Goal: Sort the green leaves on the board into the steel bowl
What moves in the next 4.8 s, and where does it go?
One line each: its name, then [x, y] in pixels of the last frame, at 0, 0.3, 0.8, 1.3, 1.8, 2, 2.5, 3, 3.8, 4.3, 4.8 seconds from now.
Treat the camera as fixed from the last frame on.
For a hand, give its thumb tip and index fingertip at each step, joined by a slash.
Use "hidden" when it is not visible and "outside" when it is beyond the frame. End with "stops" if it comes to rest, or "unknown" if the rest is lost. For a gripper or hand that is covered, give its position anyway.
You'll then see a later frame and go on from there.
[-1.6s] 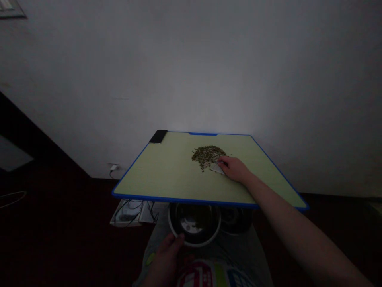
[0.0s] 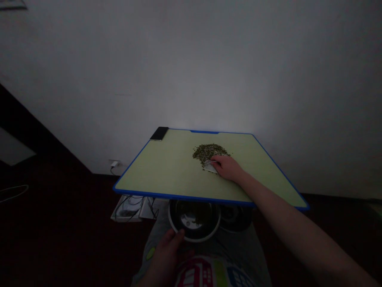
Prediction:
small clear plastic scraper: [210, 167] [209, 167] [206, 168] [204, 173] [202, 185] [199, 189] [196, 195] [217, 154] [218, 158] [215, 160] [208, 165]
right hand: [212, 163]/[210, 162] [211, 163]/[209, 162] [206, 163]/[205, 163] [206, 169]/[206, 169] [204, 178]/[204, 179] [201, 182]/[201, 184] [199, 190]/[198, 190] [218, 153]/[215, 151] [223, 159]/[220, 157] [216, 163]/[212, 160] [211, 167]/[206, 162]

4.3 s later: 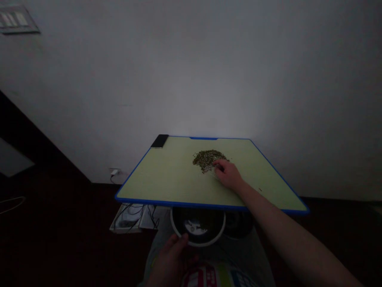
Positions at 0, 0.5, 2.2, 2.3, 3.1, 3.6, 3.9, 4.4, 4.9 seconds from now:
small clear plastic scraper: [215, 166] [207, 170] [218, 165] stops
right hand: [216, 169]/[212, 165] [211, 173]/[206, 168] [222, 168]/[217, 164] [222, 168]/[217, 164] [222, 166]/[218, 162] [222, 166]/[217, 163] [223, 167]/[217, 163] [224, 165]/[219, 161] [222, 167]/[216, 163]

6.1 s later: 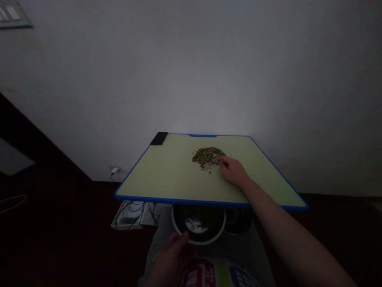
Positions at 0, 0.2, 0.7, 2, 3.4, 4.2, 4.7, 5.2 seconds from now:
small clear plastic scraper: [217, 162] [218, 162] [215, 166] [210, 166] [210, 164] [204, 169] [203, 177] [202, 189]
right hand: [222, 164]/[217, 160] [221, 163]/[217, 160] [220, 165]/[215, 162] [216, 165]/[211, 161] [213, 165]/[208, 161] [207, 167]/[203, 162] [206, 175]/[200, 170] [204, 186]/[198, 182]

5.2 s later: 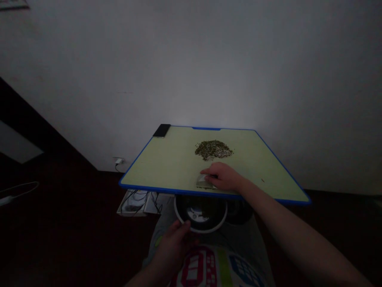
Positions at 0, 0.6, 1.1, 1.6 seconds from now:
small clear plastic scraper: [204, 181] [201, 189] [207, 182] [216, 171]
right hand: [206, 178]/[200, 174] [204, 188]/[198, 183] [212, 179]/[207, 174] [221, 170]/[218, 168]

